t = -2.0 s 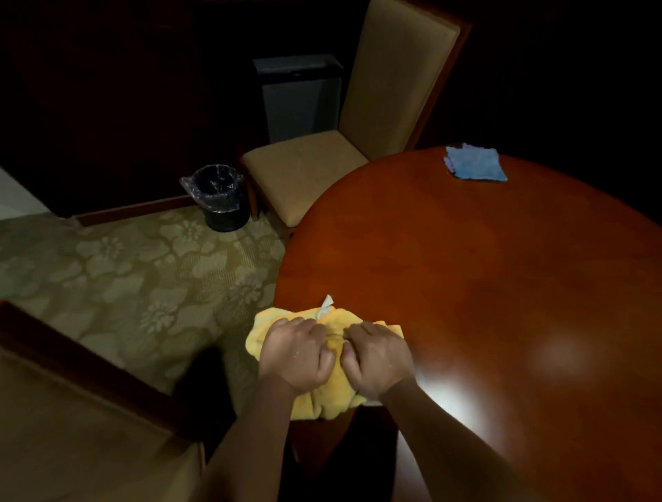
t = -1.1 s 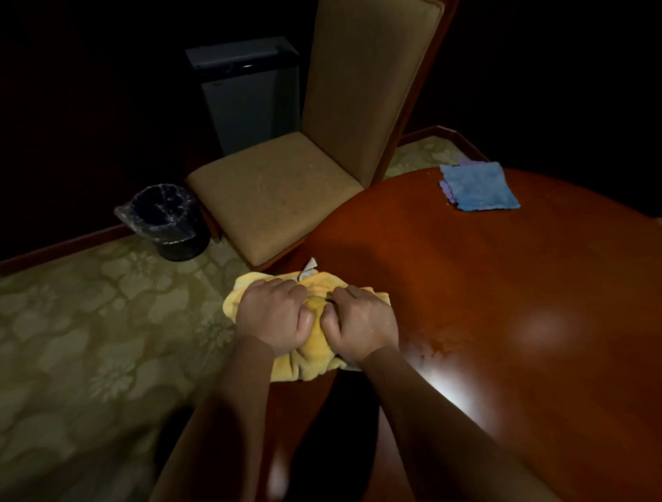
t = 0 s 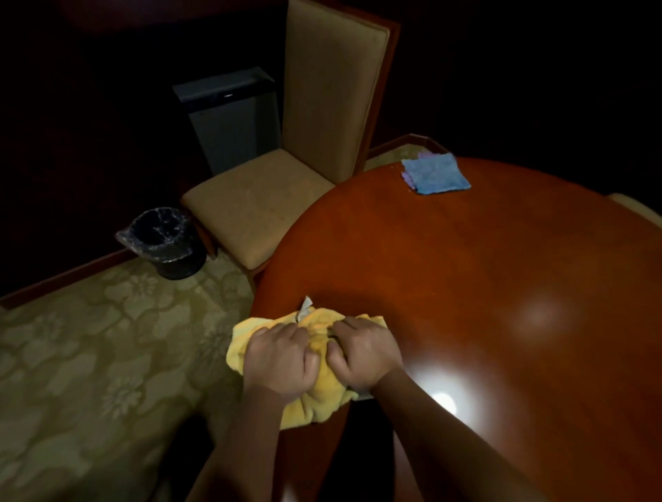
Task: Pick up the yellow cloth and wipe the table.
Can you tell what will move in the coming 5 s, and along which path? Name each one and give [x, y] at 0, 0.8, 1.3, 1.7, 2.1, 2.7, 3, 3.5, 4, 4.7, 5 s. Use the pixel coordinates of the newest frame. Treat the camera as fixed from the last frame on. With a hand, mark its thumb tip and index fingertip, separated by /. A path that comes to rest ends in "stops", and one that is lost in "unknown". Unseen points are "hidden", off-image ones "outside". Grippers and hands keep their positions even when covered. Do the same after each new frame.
yellow cloth: [317, 364] [321, 281] [369, 420] [369, 365] [368, 270] [355, 303] [340, 344] [343, 256] [354, 208] [386, 357] [405, 381]
left hand: [309, 350]/[300, 357] [318, 264]/[306, 274] [371, 394]/[356, 396] [361, 345]/[352, 354] [361, 252]/[354, 263] [350, 285]/[342, 297] [333, 333]/[325, 342] [336, 241]/[329, 249] [350, 193]/[340, 201] [391, 337]/[378, 335] [401, 366]/[389, 372]
right hand: [328, 339]/[335, 341] [333, 257]/[342, 270] [386, 396]/[399, 408] [386, 340]/[392, 346] [381, 248]/[386, 258] [368, 280]/[374, 288] [352, 320]/[356, 324] [355, 237]/[360, 246] [366, 187]/[371, 200] [404, 340]/[411, 349] [423, 363]/[428, 370]

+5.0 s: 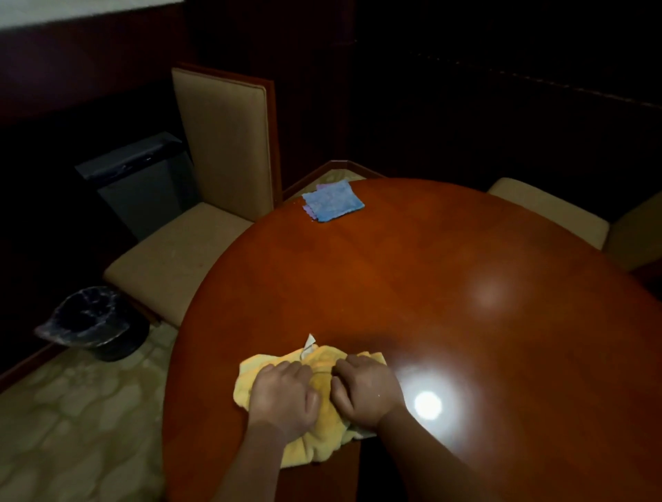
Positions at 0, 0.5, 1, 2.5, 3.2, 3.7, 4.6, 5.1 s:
yellow cloth: [320, 402] [318, 300] [315, 274] [268, 239] [249, 322] [240, 362] [269, 237] [271, 282]
left hand: [311, 388]/[306, 397] [311, 286]/[306, 295] [314, 255]/[307, 264] [261, 226]/[257, 234] [243, 307]/[241, 317] [232, 347]/[228, 355] [267, 227]/[261, 234] [266, 273]/[259, 279]
right hand: [332, 379]/[341, 384] [329, 282]/[336, 289] [328, 255]/[337, 261] [275, 221]/[284, 229] [258, 302]/[273, 310] [253, 338]/[264, 343] [279, 224]/[289, 236] [282, 269]/[291, 283]

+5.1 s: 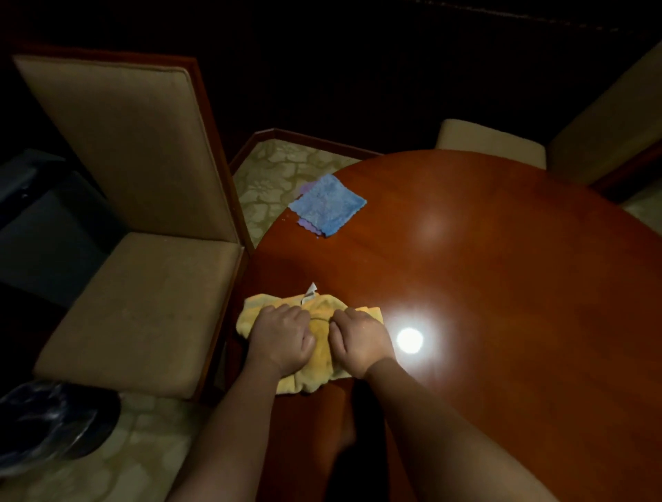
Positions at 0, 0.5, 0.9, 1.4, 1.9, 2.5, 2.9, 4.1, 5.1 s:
yellow cloth: [317, 341] [320, 299] [317, 279] [307, 304] [254, 419] [285, 428] [333, 400] [238, 399] [245, 358]
left hand: [307, 332]/[297, 340] [312, 287]/[303, 291] [313, 266]/[305, 271] [306, 289]/[299, 291] [255, 403]/[249, 398] [288, 412]/[283, 405] [337, 384]/[329, 377] [247, 374]/[259, 350] [245, 306]/[247, 288]
right hand: [329, 323]/[336, 330] [334, 282]/[340, 291] [337, 266]/[345, 278] [323, 296]/[338, 306] [271, 423]/[286, 433] [306, 434]/[314, 446] [354, 405]/[359, 422] [259, 407]/[317, 430] [279, 359]/[308, 365]

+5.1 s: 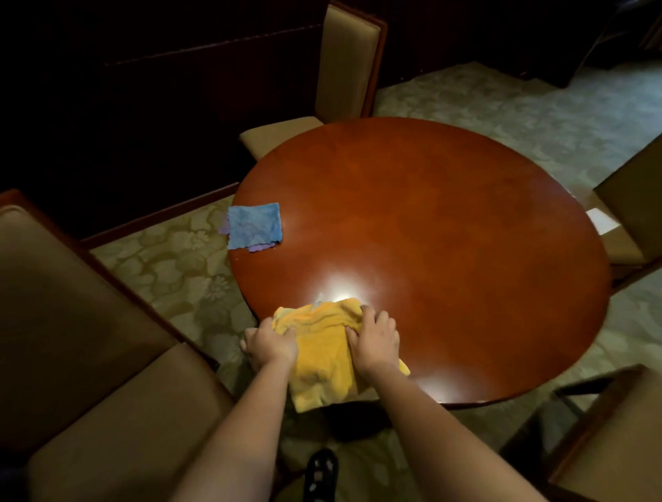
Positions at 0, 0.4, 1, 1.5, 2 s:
yellow cloth: [324, 352] [295, 315] [294, 290] [292, 289] [271, 281]
left hand: [288, 324]/[270, 318] [260, 282]/[249, 278] [284, 272]/[280, 258] [276, 273]/[263, 253] [233, 271]/[222, 278]
right hand: [348, 322]/[363, 309] [316, 283]/[333, 273] [304, 289]/[310, 279] [311, 267]/[329, 251] [298, 244]/[307, 243]

